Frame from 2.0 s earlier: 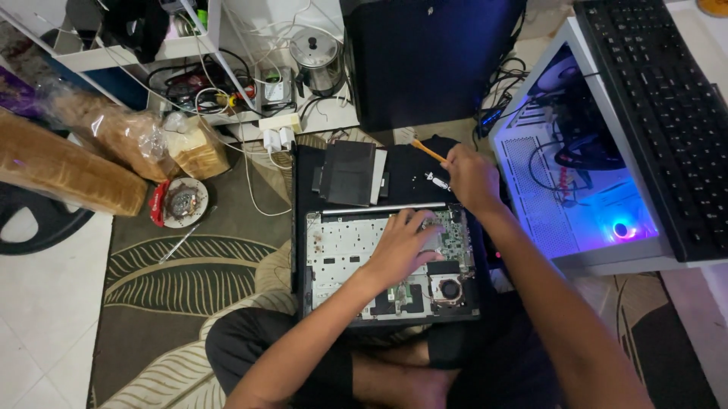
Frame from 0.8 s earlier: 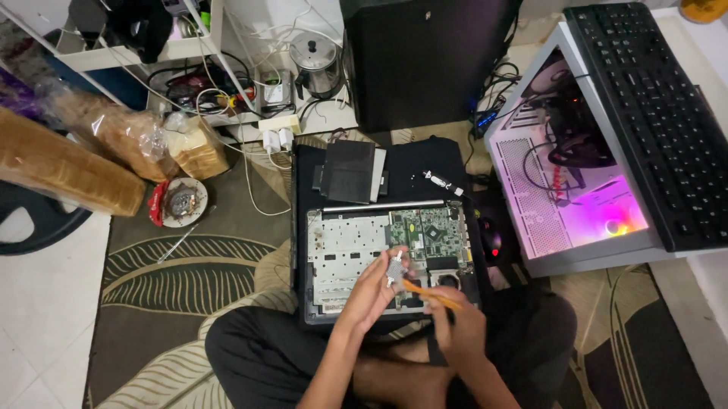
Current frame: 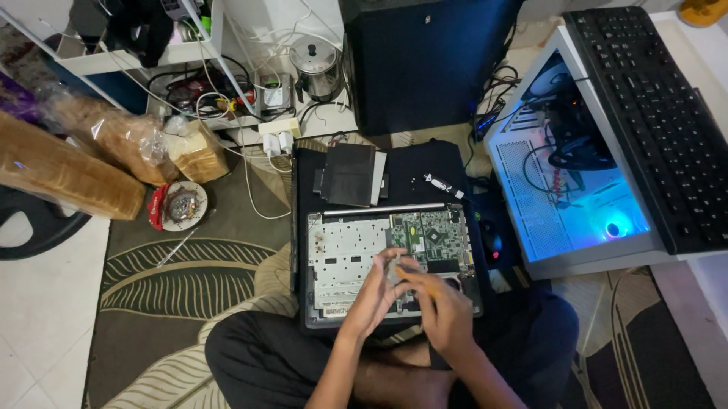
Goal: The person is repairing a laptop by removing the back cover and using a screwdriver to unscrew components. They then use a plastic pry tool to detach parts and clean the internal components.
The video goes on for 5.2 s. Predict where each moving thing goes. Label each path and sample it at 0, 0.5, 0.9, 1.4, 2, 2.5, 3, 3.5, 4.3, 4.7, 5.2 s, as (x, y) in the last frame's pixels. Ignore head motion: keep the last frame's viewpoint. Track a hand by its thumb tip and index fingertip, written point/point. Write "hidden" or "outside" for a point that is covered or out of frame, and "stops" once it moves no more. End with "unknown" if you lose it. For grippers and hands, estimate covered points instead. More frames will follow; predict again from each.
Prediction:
orange-handled brush: (416, 282) (416, 279) (421, 279) (422, 285) (433, 277) (427, 277) (433, 268) (435, 278) (411, 272) (411, 283) (401, 294)
small gray metal heatsink plate: (395, 269) (392, 263) (397, 265) (394, 265) (397, 265) (395, 263) (397, 261) (394, 270) (388, 278) (380, 272) (380, 272)
left hand: (379, 258)/(411, 252) (378, 260)/(396, 244) (386, 264)/(403, 248) (375, 259)/(401, 248) (388, 264)/(403, 247) (391, 265)/(400, 246) (393, 264)/(400, 246) (392, 261)/(400, 261) (373, 253)/(412, 242) (360, 248)/(402, 242) (363, 250)/(401, 242)
right hand: (419, 287)/(406, 274) (422, 283)/(416, 274) (425, 284)/(419, 275) (427, 290)/(418, 280) (438, 280)/(433, 276) (433, 279)/(428, 274) (439, 274)/(435, 268) (449, 277)/(437, 275) (417, 276)/(409, 271) (417, 287)/(410, 281) (407, 292)/(399, 290)

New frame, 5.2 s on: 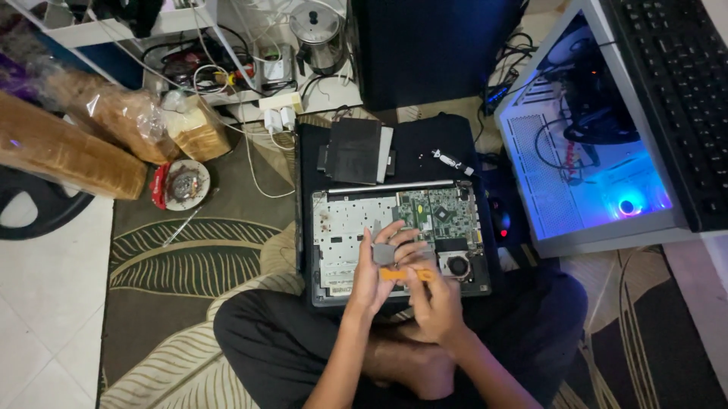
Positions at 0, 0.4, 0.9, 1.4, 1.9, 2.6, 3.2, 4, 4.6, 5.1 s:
orange-handled brush: (405, 275) (412, 260) (409, 260) (409, 268) (410, 269) (427, 259) (406, 260) (439, 254) (452, 252) (449, 251)
small gray metal heatsink plate: (383, 253) (395, 244) (391, 245) (391, 247) (392, 248) (393, 248) (393, 241) (385, 243) (347, 149) (353, 153)
left hand: (366, 230)/(405, 223) (361, 230)/(410, 227) (358, 230)/(410, 223) (368, 231)/(398, 236) (369, 229)/(400, 235) (365, 230)/(408, 226) (363, 229)/(411, 225) (363, 227)/(396, 217) (349, 153)/(355, 146) (365, 162)/(361, 139)
right hand: (411, 274)/(403, 271) (418, 258)/(409, 255) (410, 256)/(407, 255) (415, 265)/(408, 266) (419, 262)/(410, 268) (417, 254)/(411, 255) (409, 262)/(400, 261) (447, 256)/(439, 253) (462, 255)/(451, 251) (459, 256)/(447, 249)

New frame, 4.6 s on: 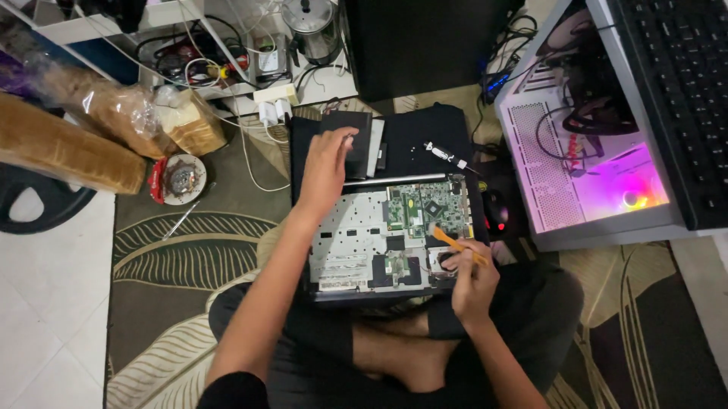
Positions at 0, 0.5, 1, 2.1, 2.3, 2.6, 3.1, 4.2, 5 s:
orange-handled brush: (457, 245) (454, 245) (432, 259) (373, 226) (377, 231) (378, 233) (378, 230) (384, 236) (383, 234)
small gray metal heatsink plate: (348, 140) (355, 144) (361, 149) stops
black and white screwdriver: (446, 156) (446, 156) (446, 156) (520, 191) (535, 265) (508, 273) (503, 268) (487, 281) (488, 277)
left hand: (350, 145)/(356, 137) (367, 154)/(364, 130) (423, 275)/(429, 272) (373, 231)/(377, 236) (373, 236)/(379, 240) (375, 238)/(381, 244) (373, 236)/(379, 242) (378, 243)/(378, 233) (375, 242)/(377, 234)
right hand: (467, 249)/(456, 244) (464, 250)/(452, 243) (443, 255)/(435, 248) (519, 205)/(565, 172) (523, 272)/(584, 246) (500, 279)/(540, 259) (492, 272)/(530, 253) (474, 279)/(475, 278) (478, 285)/(504, 265)

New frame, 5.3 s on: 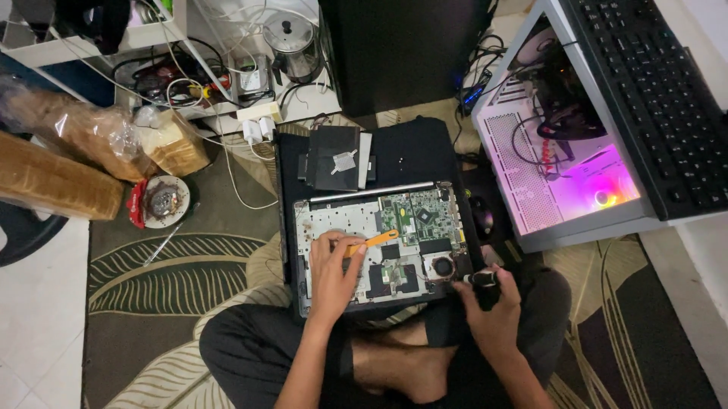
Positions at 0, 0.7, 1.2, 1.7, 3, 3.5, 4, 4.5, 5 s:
black and white screwdriver: (482, 277) (478, 272) (477, 272) (476, 272) (446, 223) (517, 263) (503, 267) (502, 266) (482, 275)
left hand: (363, 250)/(365, 242) (364, 250)/(364, 242) (362, 251)/(364, 242) (363, 250)/(366, 243) (373, 253)/(369, 244) stops
right hand: (461, 288)/(499, 272) (461, 285)/(493, 264) (463, 289)/(488, 262) (462, 287)/(488, 266) (434, 233)/(482, 200) (501, 267)/(556, 245) (489, 274)/(538, 249) (490, 275)/(536, 250) (470, 284)/(506, 260)

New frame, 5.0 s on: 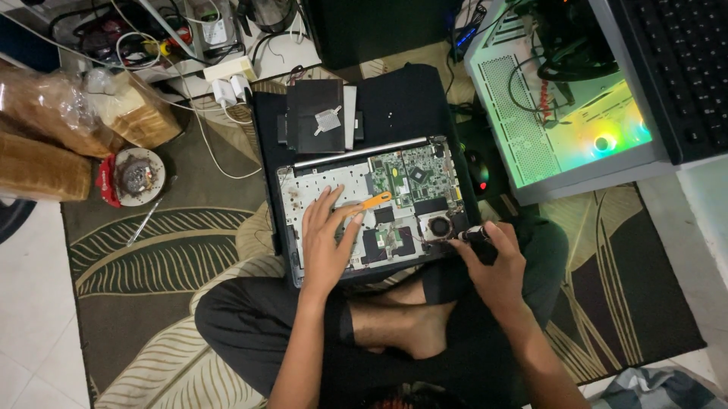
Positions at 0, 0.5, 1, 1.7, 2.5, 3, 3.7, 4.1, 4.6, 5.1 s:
orange-handled brush: (365, 204) (365, 205) (360, 208) (355, 209) (355, 209) (355, 209) (355, 209) (355, 209) (335, 215) (347, 191)
black and white screwdriver: (474, 233) (490, 224) (424, 218) (496, 224) (516, 238) (519, 237) (504, 210) (386, 202) (363, 195) (363, 195)
laptop cooling fan: (437, 226) (437, 226) (437, 226) (437, 226) (437, 226) (430, 229) (342, 204) (294, 227) (293, 231) (274, 231)
left hand: (362, 216)/(363, 207) (361, 215)/(362, 207) (378, 239)/(371, 224) (356, 211)/(359, 212) (372, 132)/(381, 115) (416, 233)/(409, 218) (333, 204)/(334, 206) (312, 229)/(296, 206) (328, 236)/(296, 209) (317, 229)/(280, 210)
right hand: (462, 243)/(499, 216) (473, 235)/(496, 214) (408, 229)/(461, 197) (479, 230)/(538, 211) (500, 248)/(537, 233) (506, 244)/(547, 227) (488, 225)/(548, 196) (398, 215)/(394, 183) (360, 212)/(353, 195) (358, 190)/(363, 188)

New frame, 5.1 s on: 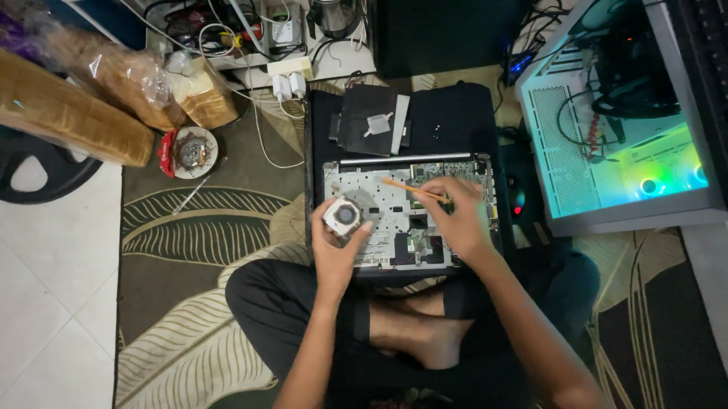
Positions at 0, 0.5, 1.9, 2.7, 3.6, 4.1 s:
orange-handled brush: (414, 190) (437, 211) (434, 231) (420, 226) (460, 210) (453, 216)
laptop cooling fan: (342, 216) (395, 213) (397, 210) (399, 211) (401, 208) (392, 213)
left hand: (369, 224)/(336, 201) (419, 227)/(392, 194) (414, 230)/(395, 194) (414, 236)/(396, 197) (418, 221)/(399, 186) (375, 205)/(386, 196)
right hand: (416, 193)/(420, 191) (433, 208)/(425, 207) (442, 233)/(425, 234) (429, 225)/(414, 225) (472, 216)/(456, 209) (453, 225)/(450, 216)

